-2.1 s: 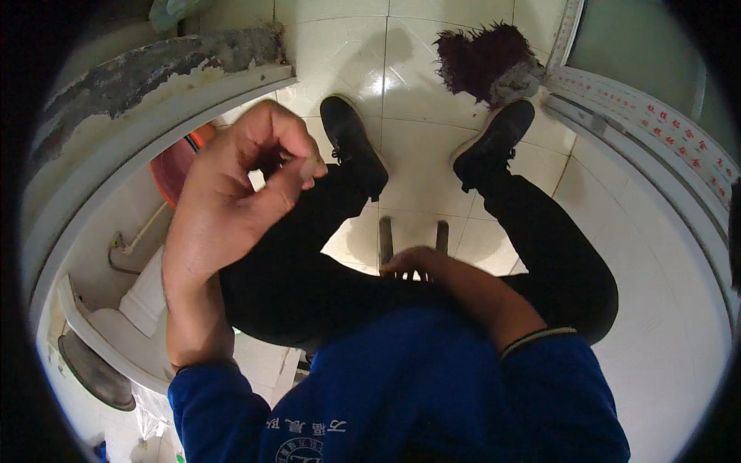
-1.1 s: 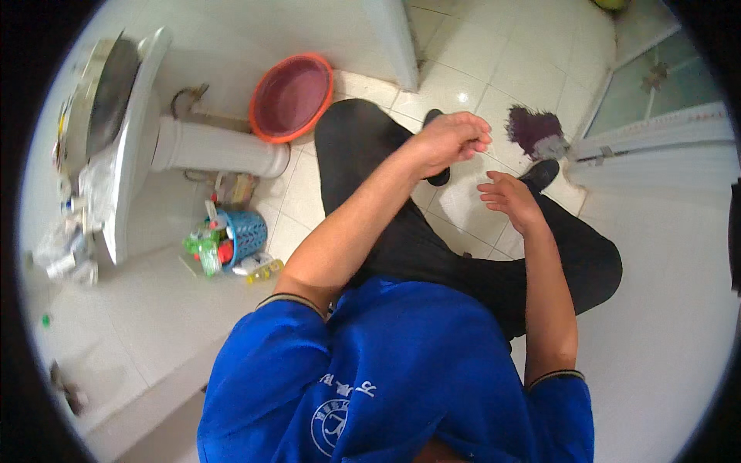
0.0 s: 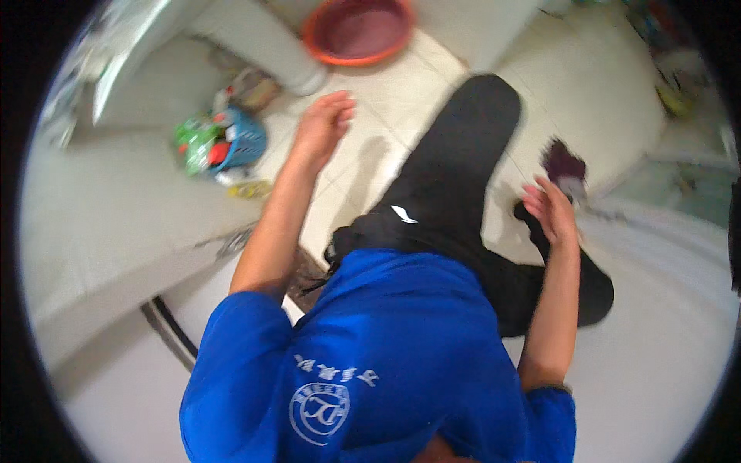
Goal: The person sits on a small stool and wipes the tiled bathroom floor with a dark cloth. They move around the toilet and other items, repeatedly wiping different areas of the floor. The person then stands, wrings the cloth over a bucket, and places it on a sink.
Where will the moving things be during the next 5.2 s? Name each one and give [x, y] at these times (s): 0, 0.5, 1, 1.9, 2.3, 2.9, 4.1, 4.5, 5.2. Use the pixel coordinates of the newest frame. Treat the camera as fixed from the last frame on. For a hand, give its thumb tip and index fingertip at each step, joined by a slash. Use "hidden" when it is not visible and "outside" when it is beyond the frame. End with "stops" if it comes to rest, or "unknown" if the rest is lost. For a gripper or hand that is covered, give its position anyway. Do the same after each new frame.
frayed maroon and grey cloth: [564, 167] [564, 167] [562, 167] [501, 96] [504, 105] [554, 176] [522, 106] [516, 100] [536, 169]
left hand: [343, 98]/[348, 92] [521, 52]/[531, 54] [535, 67]/[541, 76] [538, 75]/[547, 82] [527, 62]/[528, 69] [538, 73]/[542, 80] [534, 72]/[546, 80] [530, 66]/[537, 73] [530, 66]/[535, 74]
right hand: [548, 181]/[537, 179] [554, 187]/[547, 190] [558, 186]/[574, 189] [494, 110]/[508, 95] [498, 124]/[500, 112] [546, 214]/[555, 221] [524, 103]/[540, 98] [501, 106]/[518, 93] [528, 186]/[528, 175]

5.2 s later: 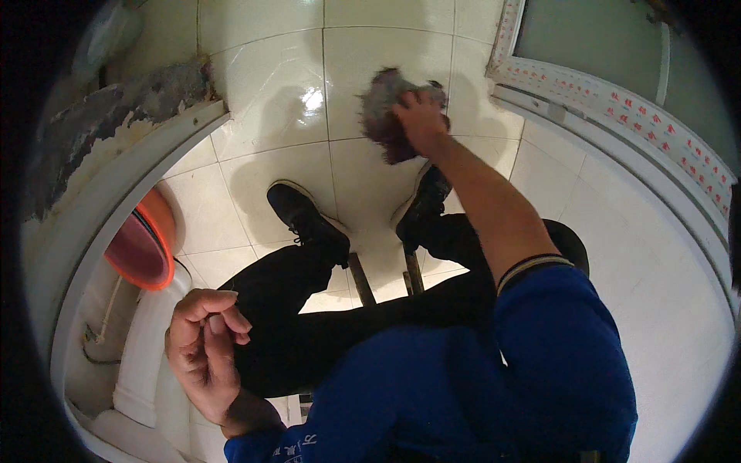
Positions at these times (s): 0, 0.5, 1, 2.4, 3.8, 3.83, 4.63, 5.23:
frayed maroon and grey cloth: [397, 112] [450, 106] [450, 118] [424, 105] [452, 109] [451, 104] [490, 227] [676, 428]
left hand: [213, 316]/[226, 297] [249, 315]/[266, 295] [302, 293]/[319, 268] [322, 268]/[344, 249] [324, 81]/[349, 73] [335, 87]/[359, 79] unknown
right hand: [409, 125]/[397, 110] [462, 109]/[476, 88] [465, 129]/[473, 111] [458, 101]/[469, 65] [479, 123]/[470, 94] [475, 126]/[466, 96] [514, 265]/[498, 215] [680, 417]/[703, 329]

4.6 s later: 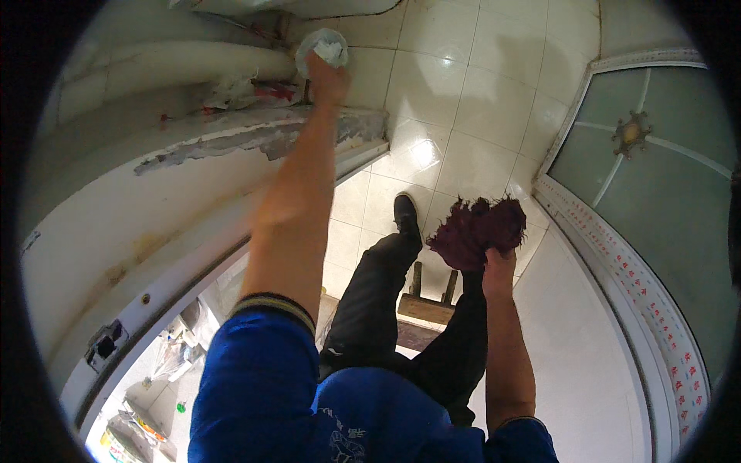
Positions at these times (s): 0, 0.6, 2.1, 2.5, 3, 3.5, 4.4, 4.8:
frayed maroon and grey cloth: [477, 231] [491, 246] [552, 125] [558, 36] outside outside outside outside
left hand: [334, 68]/[312, 56] [482, 275]/[463, 215] [563, 187]/[538, 145] [571, 82]/[532, 67] outside outside outside outside
right hand: [482, 248]/[483, 230] [506, 262]/[503, 229] [571, 182]/[542, 167] [593, 56]/[554, 65] unknown

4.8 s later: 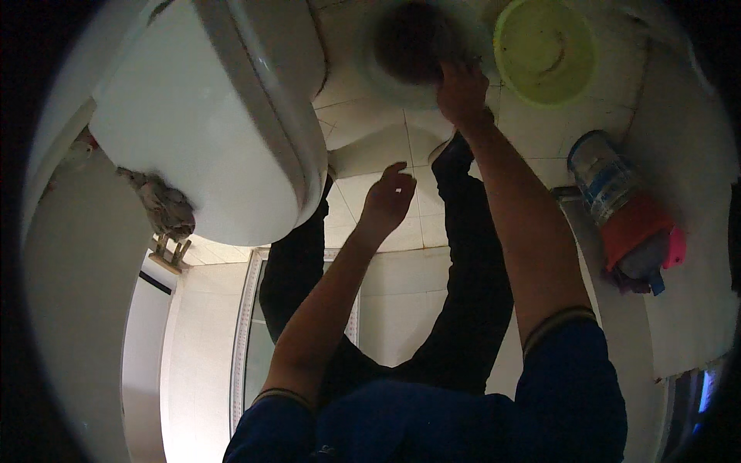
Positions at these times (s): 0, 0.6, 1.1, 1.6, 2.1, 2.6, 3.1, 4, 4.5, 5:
frayed maroon and grey cloth: [417, 46] [416, 54] [422, 87] [427, 105] [419, 66] [429, 127] [433, 149] [468, 180] [476, 348] [461, 367]
left hand: [412, 182]/[410, 168] [407, 97]/[383, 83] [387, 90]/[400, 85] [413, 67]/[420, 67] [402, 73]/[396, 67] [379, 80]/[422, 89] [425, 96]/[434, 102] [459, 115]/[474, 121] [450, 283]/[498, 260] [483, 347]/[493, 276]
right hand: [442, 82]/[445, 60] [421, 79]/[438, 47] [437, 104]/[430, 94] [450, 106]/[419, 110] [418, 83]/[426, 70] [456, 129]/[427, 127] [429, 187]/[423, 172] [468, 263]/[505, 218] [560, 357]/[487, 342] [417, 443]/[424, 364]

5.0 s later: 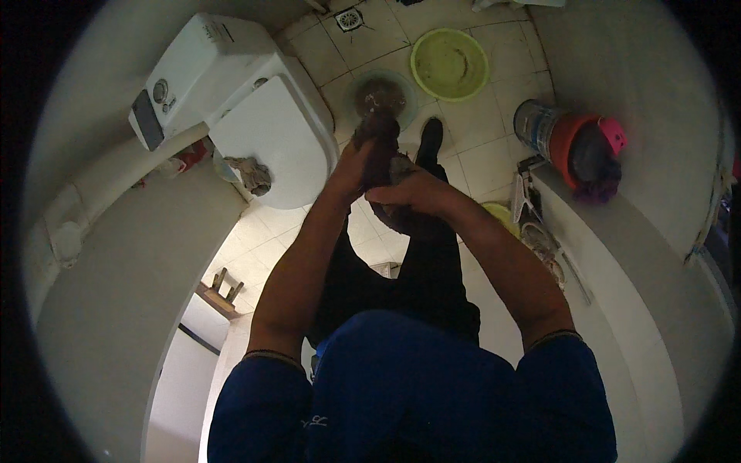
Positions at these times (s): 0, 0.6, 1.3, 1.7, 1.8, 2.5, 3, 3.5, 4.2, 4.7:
frayed maroon and grey cloth: [382, 160] [391, 150] [411, 191] [413, 188] [413, 190] [397, 170] [393, 161] [390, 160] [401, 188] [394, 181]
left hand: [375, 134]/[387, 131] [388, 132]/[394, 121] [354, 121]/[394, 111] [376, 132]/[395, 133] [381, 133]/[395, 137] [395, 131]/[396, 142] [396, 127]/[393, 139] [395, 128]/[390, 130] [373, 133]/[400, 138] [391, 147]/[392, 143]
right hand: [370, 197]/[374, 175] [373, 183]/[403, 142] [442, 177]/[392, 186] [435, 177]/[393, 190] [433, 181]/[395, 193] [386, 196]/[407, 175] [387, 180]/[408, 165] [388, 174]/[407, 161] [441, 196]/[409, 197] [385, 217]/[396, 191]

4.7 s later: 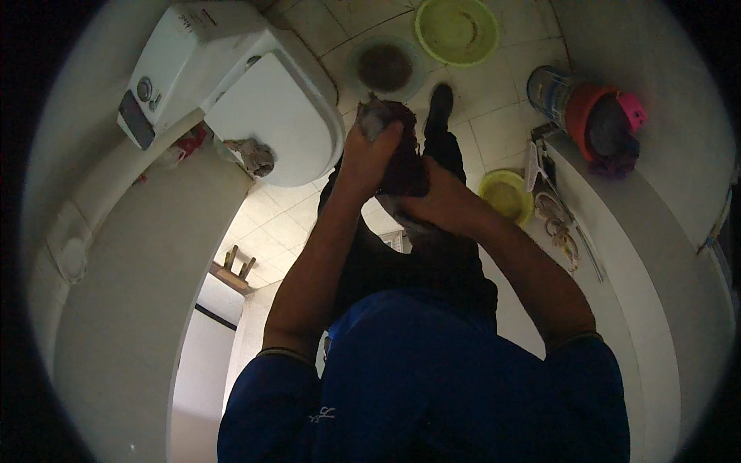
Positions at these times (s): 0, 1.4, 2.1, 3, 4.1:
frayed maroon and grey cloth: [402, 160] [400, 127] [403, 154] [396, 129] [405, 133]
left hand: [397, 124]/[398, 117] [404, 105]/[396, 105] [407, 121]/[405, 107] [404, 101]/[398, 96] [399, 111]/[412, 114]
right hand: [393, 200]/[405, 168] [390, 152]/[415, 128] [426, 180]/[397, 164] [380, 159]/[404, 136] [430, 153]/[410, 154]

